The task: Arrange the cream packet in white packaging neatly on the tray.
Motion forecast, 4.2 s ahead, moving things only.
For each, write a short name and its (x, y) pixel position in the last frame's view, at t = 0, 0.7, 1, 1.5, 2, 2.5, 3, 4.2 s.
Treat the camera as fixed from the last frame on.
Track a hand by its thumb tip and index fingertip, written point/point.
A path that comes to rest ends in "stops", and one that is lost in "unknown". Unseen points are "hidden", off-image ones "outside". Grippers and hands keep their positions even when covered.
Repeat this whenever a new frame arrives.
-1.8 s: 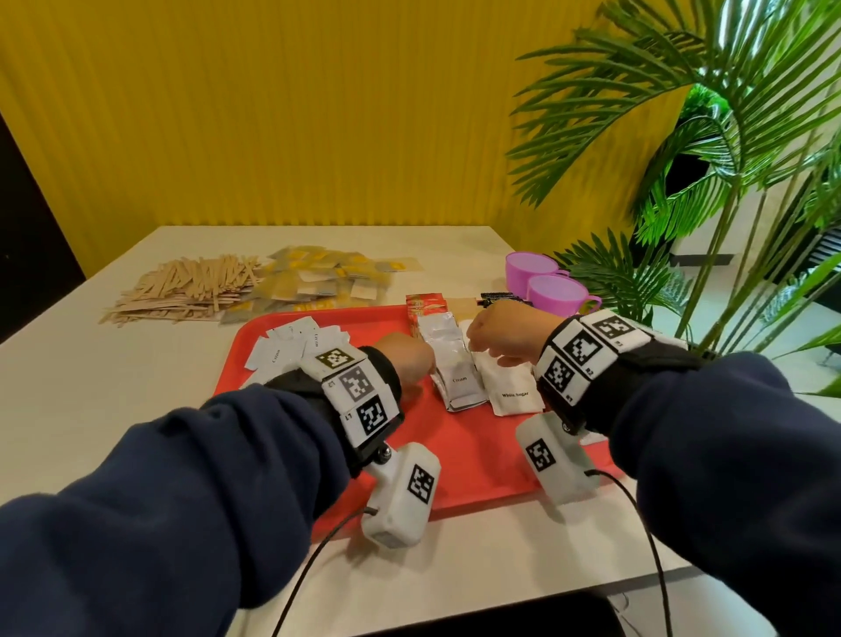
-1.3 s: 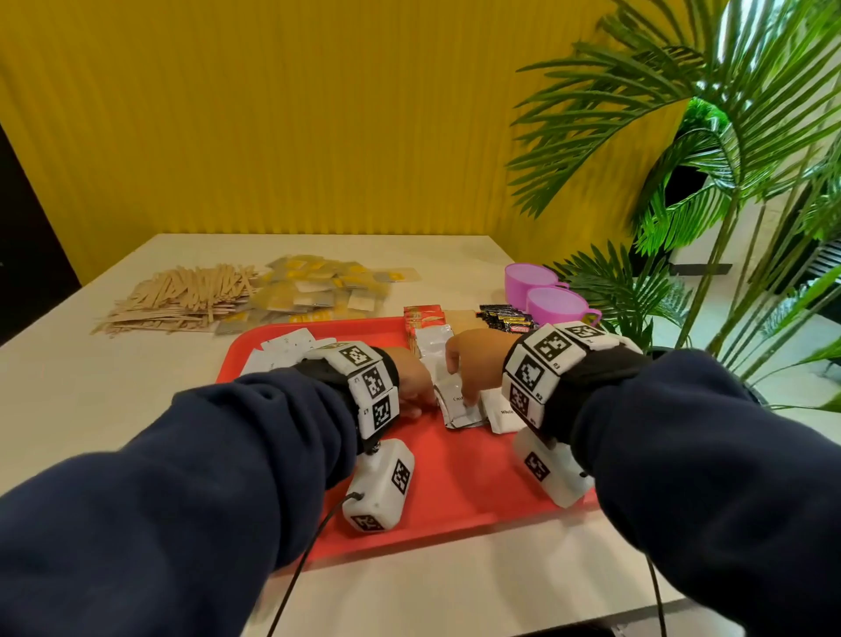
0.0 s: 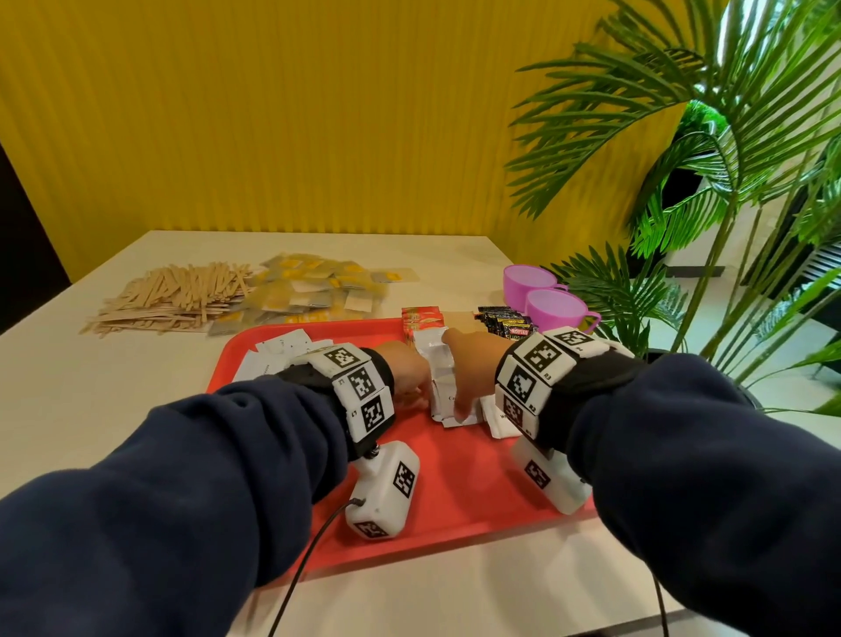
left hand: (422, 386)/(425, 390) (437, 360)/(426, 355) (449, 344)/(452, 346) (444, 339)/(413, 358) (440, 347)/(412, 371) (438, 353)/(407, 374) (449, 343)/(443, 360) (448, 328)/(456, 336)
right hand: (455, 420)/(446, 354) (465, 336)/(473, 344) (455, 334)/(463, 346) (460, 422)/(444, 429) (475, 412)/(455, 417) (479, 386)/(469, 393) (473, 384)/(471, 377) (461, 342)/(463, 358)

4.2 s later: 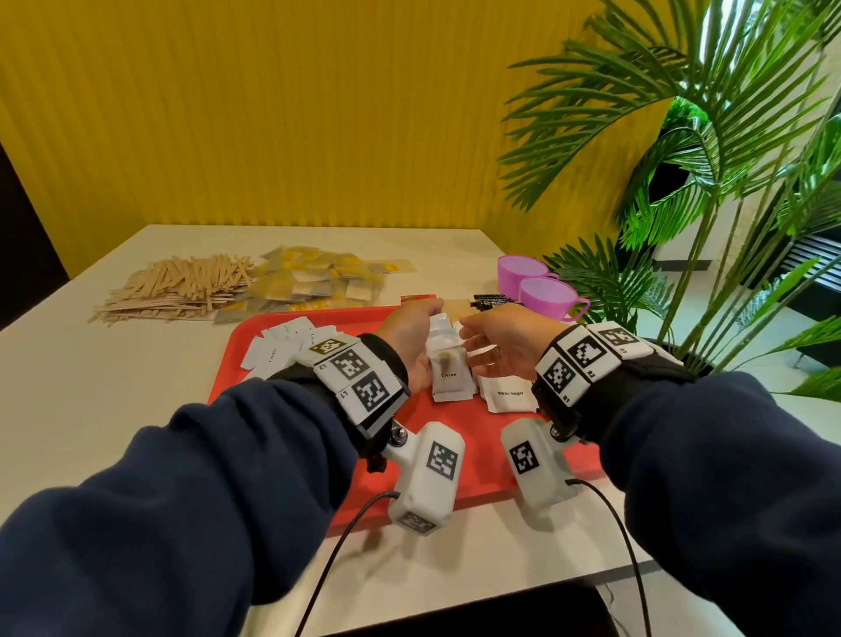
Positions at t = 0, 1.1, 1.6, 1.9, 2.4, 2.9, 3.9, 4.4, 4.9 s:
row of white cream packets: (448, 360) (430, 360) hidden hidden hidden hidden hidden hidden hidden
bunch of white cream packets: (282, 344) (282, 344) (277, 335) (260, 329) (271, 338) (253, 348) (206, 336) (185, 339) (172, 333)
white cream packet: hidden hidden (263, 379) (263, 379) (263, 379) (263, 379) (263, 379) (263, 379) (238, 438)
right hand: (459, 325)/(462, 339) (386, 334)/(392, 337) (318, 324)/(331, 326) (296, 330)/(304, 325) (288, 353)/(307, 350) (318, 360)/(303, 348) (316, 352)/(300, 343) (266, 353)/(272, 310) (260, 445)/(280, 423)

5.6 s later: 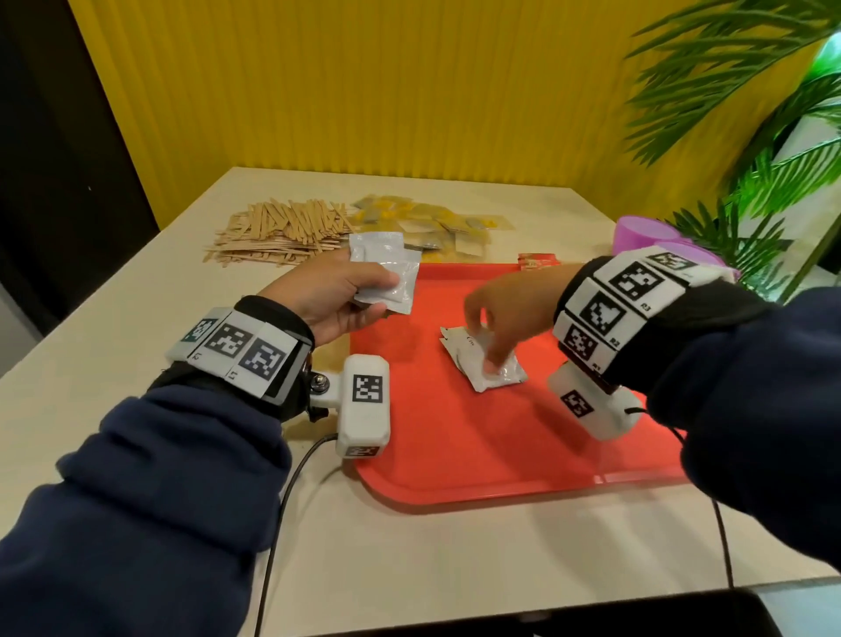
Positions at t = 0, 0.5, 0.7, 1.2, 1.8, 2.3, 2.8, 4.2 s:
bunch of white cream packets: (385, 271) (378, 262) (385, 262) (386, 267) (379, 270) (385, 282) (380, 270) (432, 280)
white cream packet: (493, 365) (442, 266) (408, 266) hidden hidden hidden hidden hidden
white cream packet: hidden (475, 341) (475, 341) (475, 341) (434, 309) (389, 277) hidden hidden
white cream packet: hidden hidden hidden hidden (467, 339) (467, 339) (465, 338) (436, 269)
left hand: (398, 278)/(403, 257) (400, 249)/(408, 254) (399, 239)/(418, 243) (404, 285)/(413, 267) (410, 250)/(409, 265) (428, 320)/(423, 287) (407, 287)/(415, 268) (420, 335)/(447, 305)
right hand: (480, 369)/(472, 330) (454, 284)/(432, 278) (404, 274)/(409, 258) (448, 302)/(450, 286) (447, 298)/(445, 297) (399, 278)/(404, 269) (467, 343)/(478, 322) (435, 304)/(423, 274)

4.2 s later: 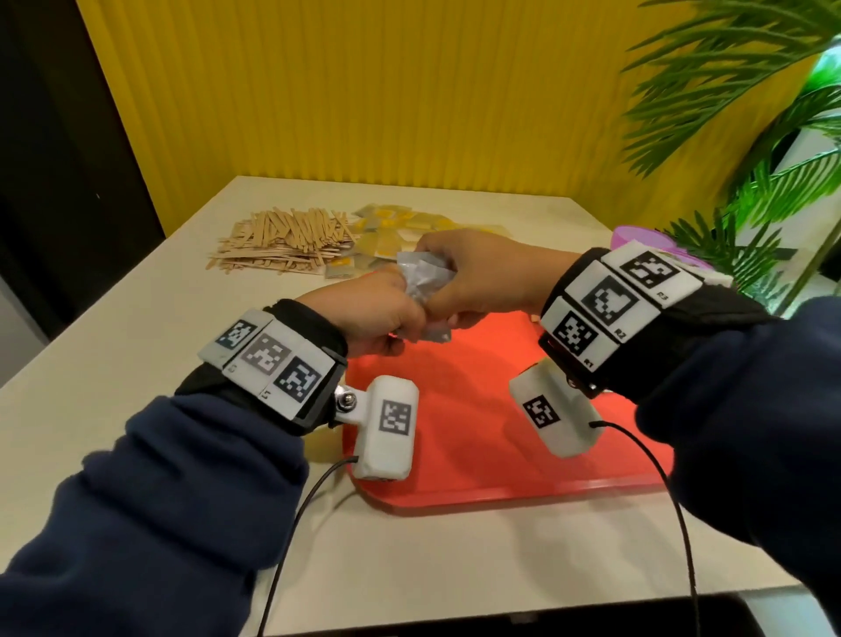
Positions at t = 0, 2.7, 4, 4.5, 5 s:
row of white cream packets: hidden (613, 345) (625, 376) stops
bunch of white cream packets: (426, 289) (645, 424) stops
left hand: (413, 342)/(440, 313) (608, 400)/(611, 374) (621, 318)/(617, 321) (608, 300)/(640, 320) (616, 287)/(653, 306)
right hand: (429, 312)/(418, 283) (626, 406)/(636, 399) (626, 325)/(622, 343) (634, 296)/(599, 326) (637, 284)/(607, 322)

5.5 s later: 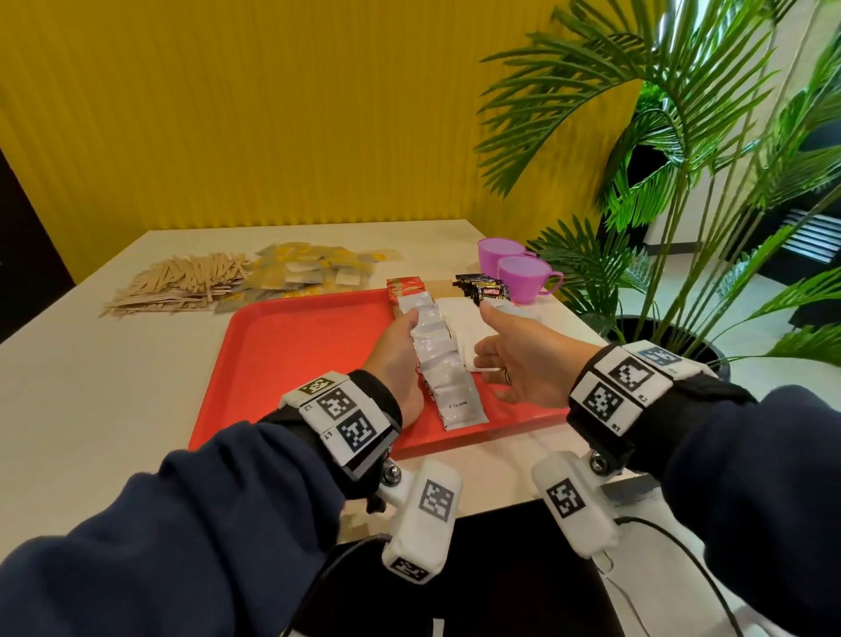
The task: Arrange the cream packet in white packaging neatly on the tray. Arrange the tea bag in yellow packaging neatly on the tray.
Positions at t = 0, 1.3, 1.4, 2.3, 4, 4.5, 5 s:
bunch of yellow tea bags: (311, 268) (311, 268) (311, 268) (311, 268) hidden (362, 205) (314, 225)
left hand: (425, 305)/(451, 323) (390, 289)/(395, 295) (363, 273)/(370, 282) (255, 246)/(250, 252) (305, 278)/(311, 261) (293, 256)/(289, 246) (293, 221)/(307, 240)
right hand: (477, 303)/(469, 354) (451, 326)/(458, 328) (439, 311)/(443, 314) (327, 224)/(341, 231) unknown

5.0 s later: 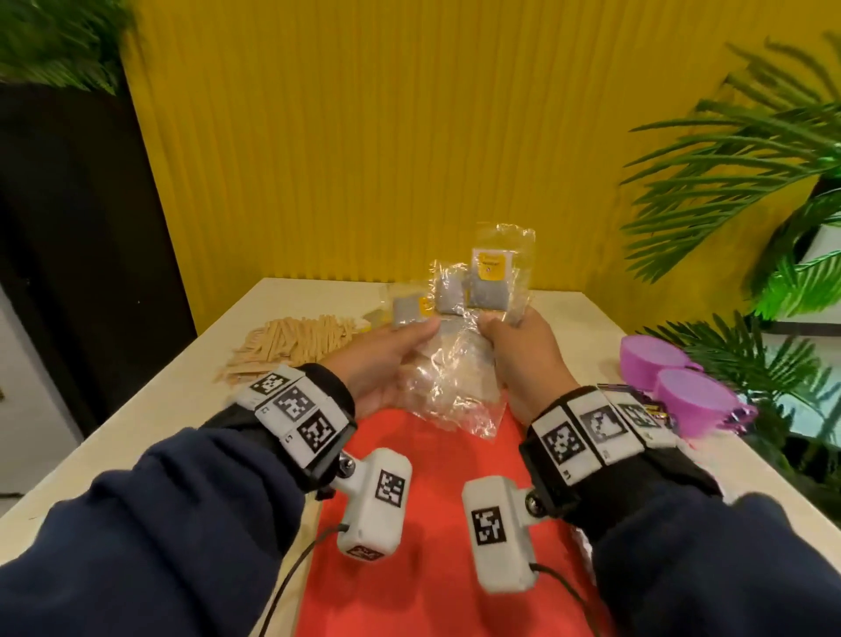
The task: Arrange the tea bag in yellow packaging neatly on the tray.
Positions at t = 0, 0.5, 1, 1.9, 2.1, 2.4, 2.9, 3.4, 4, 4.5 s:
bunch of yellow tea bags: (463, 335) (482, 390) (415, 438) (367, 391) (370, 387) (371, 380) (363, 359) (372, 365) (369, 313) (375, 318)
yellow tea bag in clear wrapper: hidden hidden hidden (456, 518) (456, 518) (459, 542) (458, 546) (447, 470) (446, 372) (444, 338)
few tea bags in clear wrappers: hidden hidden (411, 524) (371, 566) stops
left hand: (440, 328)/(447, 346) (426, 378)/(417, 375) (396, 425)/(394, 422) (335, 388)/(330, 362) (336, 383)/(331, 357) (342, 378)/(336, 352) (338, 355)/(325, 331) (342, 360)/(330, 337) (340, 311)/(325, 299) (365, 331)/(369, 328)
right hand: (470, 321)/(471, 314) (497, 367)/(491, 368) (415, 448)/(418, 448) (417, 471)/(413, 470) (430, 471)/(427, 449) (467, 537)/(450, 470) (456, 569)/(493, 549) (457, 479)/(438, 480) (463, 363)/(442, 361) (436, 394)/(436, 318)

